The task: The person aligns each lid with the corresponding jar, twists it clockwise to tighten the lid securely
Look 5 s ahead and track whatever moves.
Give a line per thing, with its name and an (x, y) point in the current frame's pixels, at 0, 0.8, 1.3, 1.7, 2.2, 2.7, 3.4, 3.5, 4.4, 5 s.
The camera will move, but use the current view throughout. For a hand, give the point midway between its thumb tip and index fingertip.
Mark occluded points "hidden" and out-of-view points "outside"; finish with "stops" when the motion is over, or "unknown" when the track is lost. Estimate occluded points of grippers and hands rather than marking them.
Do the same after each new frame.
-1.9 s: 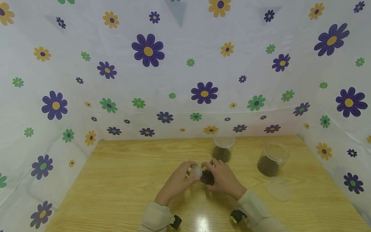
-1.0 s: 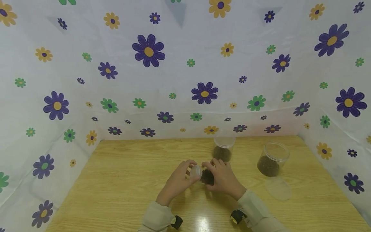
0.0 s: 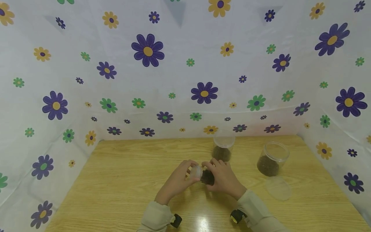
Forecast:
narrow clear jar with dark contents: (207, 177) (208, 175) (207, 173) (203, 175) (197, 175) (193, 173) (184, 168) (183, 167) (175, 158) (173, 154)
small translucent lid: (196, 172) (198, 169) (201, 166) (200, 165) (196, 164) (192, 163) (183, 157) (181, 155) (173, 147) (172, 144)
left hand: (193, 168) (193, 165) (193, 166) (191, 166) (188, 165) (186, 164) (177, 159) (176, 158) (167, 150) (166, 147)
right hand: (197, 171) (199, 170) (199, 167) (195, 167) (191, 166) (187, 165) (189, 164) (190, 164) (197, 168) (204, 169)

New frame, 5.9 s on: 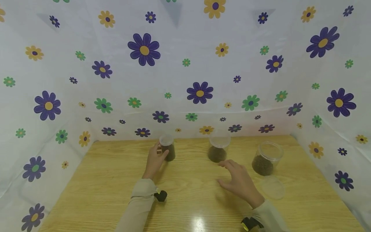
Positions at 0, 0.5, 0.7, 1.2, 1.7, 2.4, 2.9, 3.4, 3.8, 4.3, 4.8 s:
left hand: (160, 143) (158, 145) (157, 147) (162, 152) (176, 152) (200, 163) (220, 172) (238, 175) (243, 177) (247, 181) (257, 186)
right hand: (210, 168) (218, 169) (222, 168) (235, 166) (248, 156) (265, 145) (267, 144) (265, 147) (262, 150) (259, 152) (257, 153)

